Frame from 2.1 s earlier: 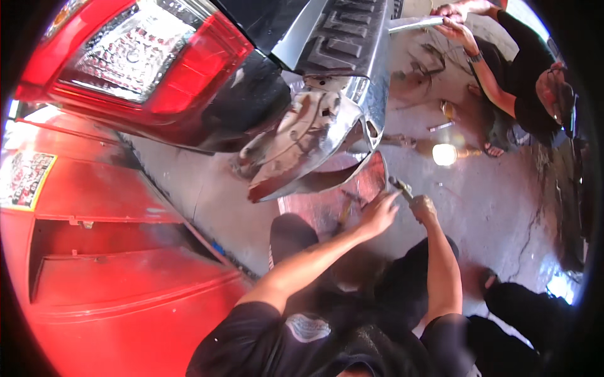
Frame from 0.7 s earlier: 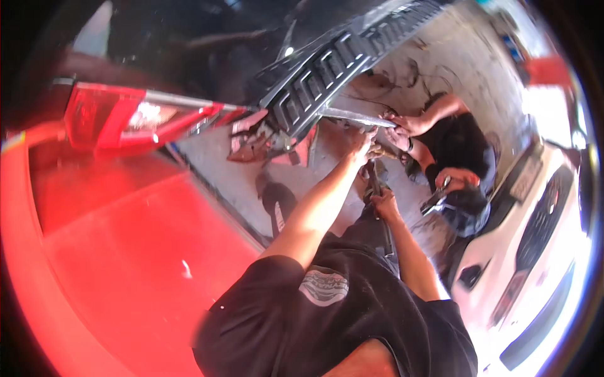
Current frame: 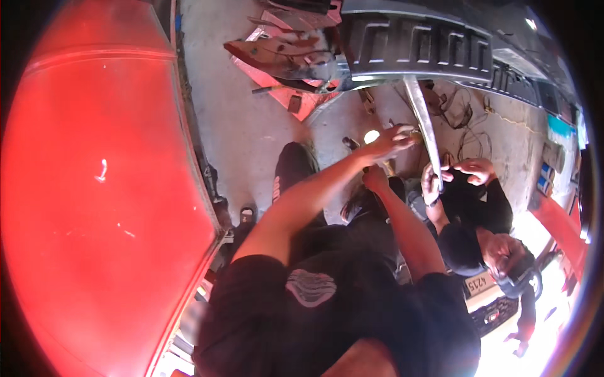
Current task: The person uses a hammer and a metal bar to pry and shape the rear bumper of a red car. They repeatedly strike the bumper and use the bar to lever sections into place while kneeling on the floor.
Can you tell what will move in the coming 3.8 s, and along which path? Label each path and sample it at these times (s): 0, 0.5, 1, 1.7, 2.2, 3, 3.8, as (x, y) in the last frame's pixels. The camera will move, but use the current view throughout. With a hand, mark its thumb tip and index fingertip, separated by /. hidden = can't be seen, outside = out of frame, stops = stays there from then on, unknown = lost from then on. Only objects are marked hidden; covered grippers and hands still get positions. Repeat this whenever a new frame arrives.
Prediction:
long flat metal pry bar: (425, 127) (425, 127) (425, 127) (425, 127) (412, 151) (359, 182) (348, 185)
large metal-handled ball-peen hammer: (353, 159) (340, 131) stops
hammer with yellow wooden handle: (281, 89) (273, 88) (283, 88) (354, 163) (449, 189) (431, 145) hidden
left hand: (407, 138)/(408, 127) (283, 91)/(274, 86) (278, 93)/(275, 86) (335, 163)/(345, 152) (410, 143)/(420, 132) (380, 157)/(397, 151) (386, 164)/(405, 156)
right hand: (364, 173)/(365, 166) (340, 141)/(343, 126) (344, 141)/(349, 125) (370, 164)/(374, 138) (450, 196)/(460, 202) (419, 152)/(426, 147) (433, 128)/(438, 121)

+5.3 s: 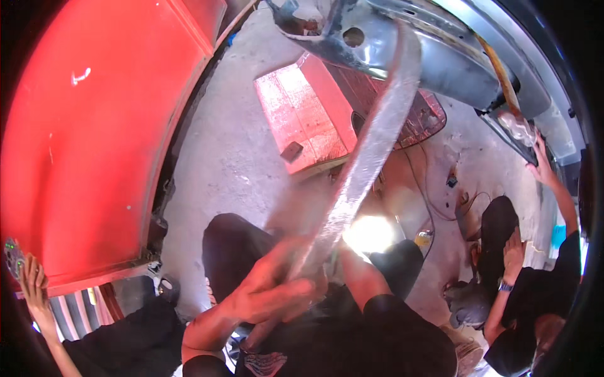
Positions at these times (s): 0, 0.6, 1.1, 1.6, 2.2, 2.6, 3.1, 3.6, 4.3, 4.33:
long flat metal pry bar: (351, 193) (405, 137) (441, 145) (426, 181) (370, 127) (383, 163) (390, 153) (390, 161) (378, 141) (378, 135)
large metal-handled ball-peen hammer: hidden hidden (421, 315) (392, 296) (431, 342) hidden (493, 160) (501, 187) (459, 133) (461, 124)
left hand: (309, 285)/(318, 245) (382, 207)/(388, 182) (436, 219)/(425, 205) (365, 317)/(362, 304) (275, 251)/(259, 266) (308, 278)/(282, 291) (308, 280)/(300, 276) (306, 287)/(290, 291) (320, 268)/(306, 271) (320, 270)/(310, 272)
right hand: (325, 234)/(327, 229) (368, 251)/(358, 246) (400, 361)/(402, 349) (361, 355)/(369, 341) outside unknown

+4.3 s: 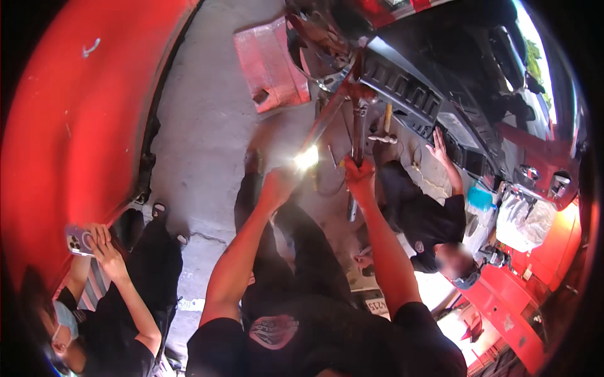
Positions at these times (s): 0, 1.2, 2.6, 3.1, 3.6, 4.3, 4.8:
long flat metal pry bar: (325, 118) (326, 126) (323, 130) (333, 132) (328, 124) (320, 111) (325, 119)
large metal-handled ball-peen hammer: (360, 132) (379, 139) (407, 171) (391, 179) (386, 143) (508, 231) (394, 171)
left hand: (295, 177)/(289, 178) (297, 181)/(290, 185) (289, 196)/(288, 194) (296, 196)/(293, 195) (296, 179)/(294, 178) (296, 172)/(289, 167) (286, 189)/(286, 186)
right hand: (346, 157)/(347, 168) (350, 164)/(350, 173) (374, 194)/(374, 199) (359, 205)/(364, 208) (356, 170)/(358, 176) (456, 199)/(456, 195) (366, 192)/(367, 194)

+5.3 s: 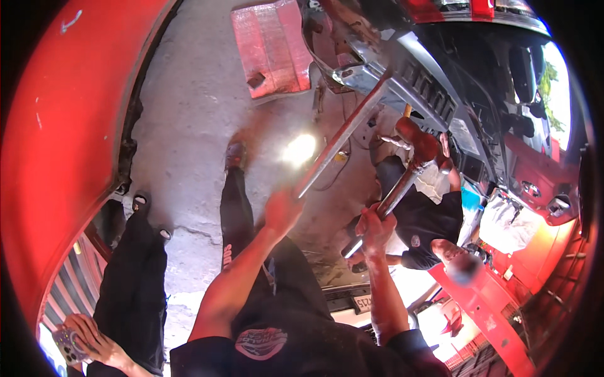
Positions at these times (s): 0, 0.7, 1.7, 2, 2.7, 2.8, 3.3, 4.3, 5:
long flat metal pry bar: (343, 134) (339, 126) (317, 121) (339, 129) (354, 123) (354, 117) (340, 117) (322, 163) (255, 186)
large metal-handled ball-peen hammer: (401, 185) (388, 129) (395, 146) (428, 191) (411, 171) (410, 160) (396, 142) (396, 223) (293, 267)
left hand: (303, 194)/(293, 196) (316, 187)/(306, 186) (290, 170)/(283, 170) (293, 201)/(288, 199) (321, 190)/(309, 192) (322, 188)/(310, 189) (317, 179)/(312, 172) (285, 237)/(278, 232) (261, 236)/(251, 237)
right hand: (367, 209)/(371, 212) (360, 161)/(362, 170) (388, 184)/(385, 186) (387, 213)/(388, 217) (368, 199)/(372, 203) (371, 186)/(375, 192) (382, 184)/(383, 187) (360, 252)/(362, 252) (301, 300)/(301, 295)

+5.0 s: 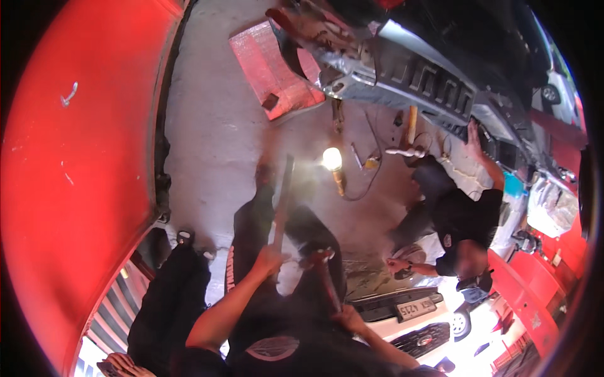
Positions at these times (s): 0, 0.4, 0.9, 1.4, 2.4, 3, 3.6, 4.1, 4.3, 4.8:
long flat metal pry bar: (282, 207) (292, 150) (288, 124) (287, 120) (303, 143) (303, 143) (303, 143) (303, 143) (303, 143) hidden
large metal-handled ball-peen hammer: (327, 281) (317, 169) (311, 149) (303, 156) (310, 164) stops
left hand: (288, 256)/(279, 258) (295, 191)/(286, 192) (285, 160)/(275, 156) (279, 161)/(273, 154) (284, 27)/(293, 26) (281, 36)/(290, 23) (270, 33)/(286, 24) (259, 16)/(269, 4) (262, 16)/(275, 4) outside
right hand: (331, 314)/(331, 309) (313, 193)/(314, 193) (302, 159)/(304, 156) (300, 162)/(303, 158) (320, 120)/(322, 109) (285, 140)/(286, 134) (294, 116)/(298, 108) (304, 83)/(340, 81) (310, 85)/(348, 86) (312, 91)/(346, 89)

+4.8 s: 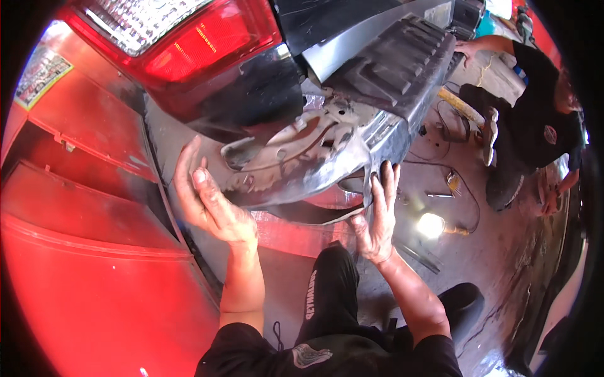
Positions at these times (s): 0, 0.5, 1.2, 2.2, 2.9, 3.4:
left hand: (191, 176)/(189, 143) (186, 175)/(196, 147) (192, 176)/(205, 148) (197, 182)/(198, 155) (184, 174)/(193, 142) (174, 173)/(188, 143)
right hand: (353, 218)/(374, 174) (332, 216)/(348, 172) (342, 222)/(358, 180) (348, 202)/(358, 163) (346, 209)/(356, 172) (365, 213)/(374, 185)

